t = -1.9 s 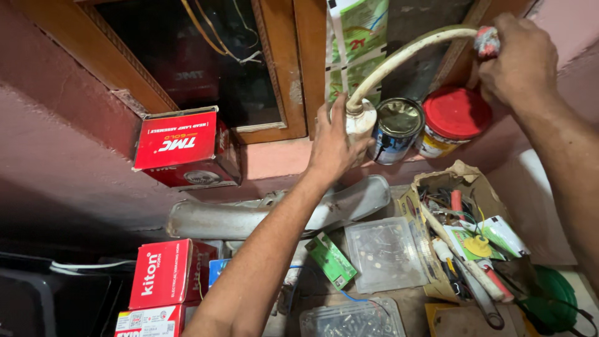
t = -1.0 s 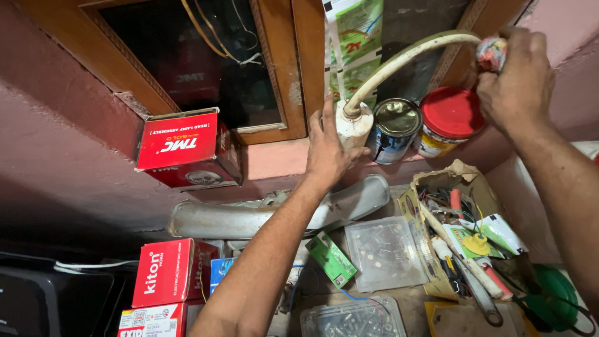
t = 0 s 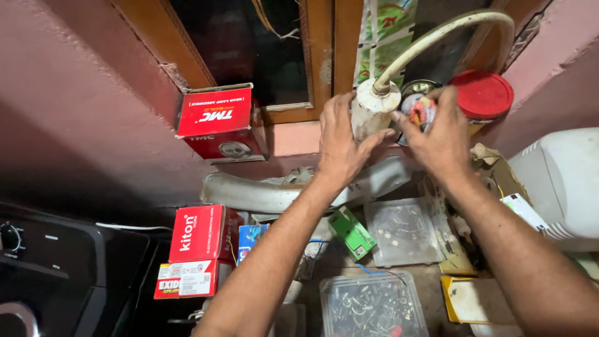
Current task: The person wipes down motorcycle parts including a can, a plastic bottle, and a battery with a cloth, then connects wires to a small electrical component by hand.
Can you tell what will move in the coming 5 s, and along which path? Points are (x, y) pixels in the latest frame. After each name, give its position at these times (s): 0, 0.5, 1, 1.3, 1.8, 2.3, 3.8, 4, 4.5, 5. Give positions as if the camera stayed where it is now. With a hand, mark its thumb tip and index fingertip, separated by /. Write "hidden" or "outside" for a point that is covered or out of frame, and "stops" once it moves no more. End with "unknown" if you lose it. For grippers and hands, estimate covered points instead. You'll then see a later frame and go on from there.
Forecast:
floral cloth: (420, 112) (406, 153) (370, 204) (360, 218) (368, 242) (411, 223) (360, 224) (360, 197) (401, 239) (398, 236)
green motorcycle battery: (352, 233) (352, 233) (352, 233) (352, 233) (354, 233) (356, 233) (340, 231) (356, 234) (370, 220) (358, 215)
left hand: (390, 134)/(351, 92) (379, 171)/(353, 139) (359, 195)/(357, 189) (335, 204)/(335, 199) (346, 207)/(348, 201) (360, 231)/(327, 205) (350, 244)/(336, 218) (356, 246)/(342, 212) (356, 202)/(329, 182) (321, 197)/(349, 202)
right hand: (396, 116)/(434, 97) (384, 149)/(416, 146) (380, 181)/(375, 185) (353, 224)/(363, 211) (381, 233)/(378, 222) (427, 207)/(419, 202) (362, 255)/(357, 230) (369, 209)/(368, 197) (389, 207)/(377, 203) (407, 191)/(393, 200)

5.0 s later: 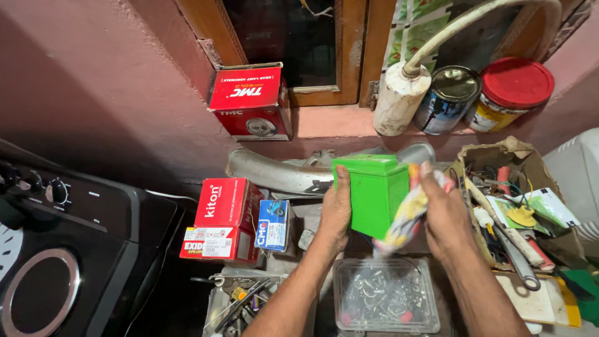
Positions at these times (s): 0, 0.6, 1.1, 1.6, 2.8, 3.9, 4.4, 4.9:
floral cloth: (412, 213) (405, 195) (413, 157) (397, 252) (425, 174) (398, 142) (406, 198) (400, 222)
green motorcycle battery: (373, 195) (378, 189) (377, 194) (394, 193) (358, 176) (361, 192) (355, 197) (348, 198)
left hand: (338, 169)/(366, 178) (339, 153)/(376, 159) (337, 156)/(381, 159) (364, 158)/(397, 175) (339, 178)/(349, 161) (351, 196)/(362, 181) (338, 196)/(349, 185) (334, 194)/(342, 176)
right hand: (425, 170)/(409, 179) (420, 148)/(384, 143) (422, 142)/(396, 148) (391, 173)/(379, 175) (446, 158)/(428, 159) (402, 147)/(397, 150) (399, 172)/(396, 192) (362, 209)/(359, 187)

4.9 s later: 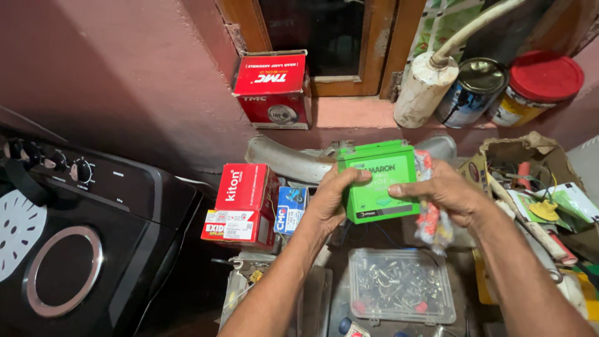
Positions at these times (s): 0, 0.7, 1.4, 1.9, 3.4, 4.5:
floral cloth: (431, 206) (401, 184) (380, 119) (371, 87) (381, 101) (382, 110)
green motorcycle battery: (379, 181) (367, 155) (354, 99) (348, 88) (375, 86) (376, 88)
left hand: (365, 175)/(372, 159) (353, 162)/(347, 135) (338, 111)/(330, 84) (330, 99)/(321, 71) (365, 96)/(351, 70) (366, 103)/(340, 72)
right hand: (393, 192)/(388, 171) (367, 176)/(371, 143) (354, 118)/(372, 89) (349, 105)/(365, 73) (363, 111)/(386, 98) (372, 114)/(382, 106)

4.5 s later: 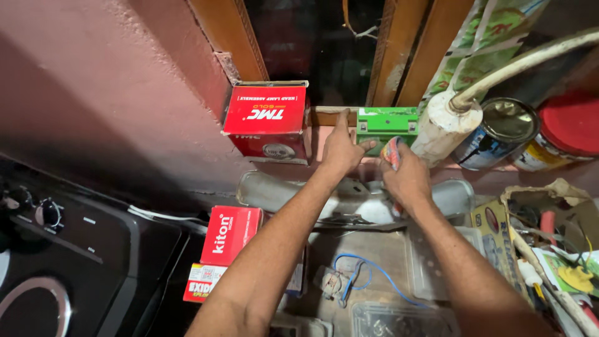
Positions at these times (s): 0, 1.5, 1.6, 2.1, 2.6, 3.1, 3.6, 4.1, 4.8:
floral cloth: (392, 155) (364, 285) (372, 295) (395, 300) (419, 276) (368, 241) (394, 257) (358, 227) (390, 254)
green motorcycle battery: (386, 129) (385, 144) stops
small electrical component with blue wire: (332, 283) (352, 284) (357, 287) (353, 283) (364, 240) (359, 241) (366, 240) (349, 231) (342, 244)
left hand: (374, 145)/(345, 109) (340, 301)/(342, 281) (342, 313)/(346, 286) (343, 296)/(345, 265) (362, 248)/(348, 226) (358, 227)/(361, 216) (349, 221)/(355, 230) (339, 211)/(342, 228) (352, 224)/(350, 225)
right hand: (380, 160)/(392, 150) (355, 269)/(361, 268) (360, 271)/(369, 268) (409, 270)/(402, 265) (431, 257)/(433, 249) (366, 283)/(370, 253) (416, 240)/(407, 222) (358, 240)/(368, 228) (392, 226)/(382, 220)

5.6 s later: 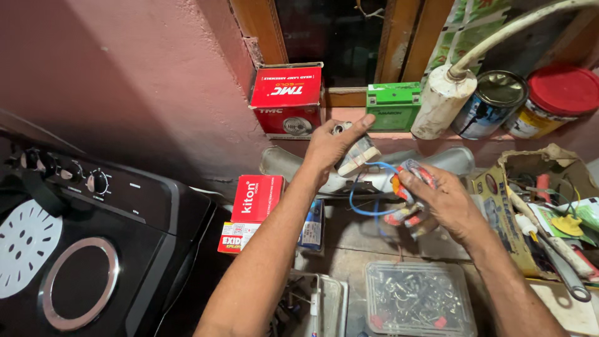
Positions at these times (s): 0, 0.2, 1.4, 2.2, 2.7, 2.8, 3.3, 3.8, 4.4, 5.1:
floral cloth: (412, 197) (417, 183) (459, 199) (403, 152) (407, 165) (409, 171) (403, 197) (419, 192) (452, 196) (491, 196)
small electrical component with blue wire: (356, 152) (360, 156) (348, 142) (387, 170) (378, 185) (379, 186) (376, 192) (374, 196) (346, 176) (316, 165)
left hand: (366, 121)/(355, 132) (372, 126)/(356, 131) (343, 112)/(341, 106) (396, 170)/(398, 130) (393, 159)/(391, 155) (396, 161)/(393, 154) (397, 179)/(391, 165) (390, 168)/(387, 166) (357, 148)/(361, 151) (330, 129)/(327, 132)
right hand: (405, 175)/(398, 183) (407, 167)/(401, 177) (446, 189)/(443, 190) (397, 152)/(399, 144) (399, 162)/(403, 157) (400, 160)/(409, 153) (409, 179)/(420, 175) (439, 177)/(448, 170) (456, 200)/(456, 192) (491, 201)/(487, 190)

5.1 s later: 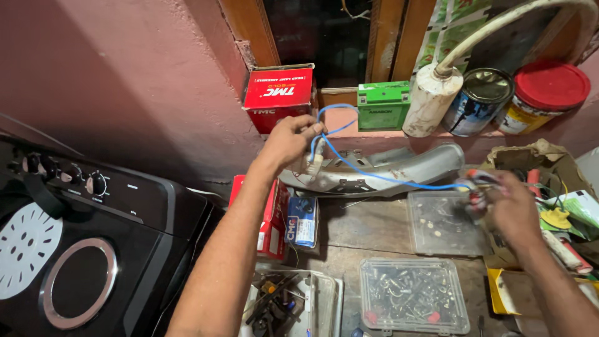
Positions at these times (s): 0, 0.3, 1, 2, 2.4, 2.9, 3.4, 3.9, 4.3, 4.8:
floral cloth: (481, 190) (546, 202) (413, 258) stops
small electrical component with blue wire: (310, 163) (312, 164) (376, 187) (372, 179) (353, 172) (382, 178) (382, 179) (361, 133) (372, 159) (394, 166)
left hand: (322, 128)/(320, 130) (327, 138)/(323, 134) (388, 162)/(392, 152) (381, 168)/(365, 161) (361, 163)/(353, 156) (389, 171)/(385, 161) (386, 165)/(383, 163) (352, 114)/(339, 122) (372, 139)/(357, 133) (381, 136)/(384, 143)
right hand: (482, 195)/(479, 185) (528, 199)/(518, 189) (392, 161)/(391, 168) (391, 160)/(392, 160) (437, 143)/(424, 151) (442, 113)/(433, 121) (420, 115)/(415, 128) (364, 209)/(370, 207) (387, 160)/(394, 159) (405, 129)/(405, 133)

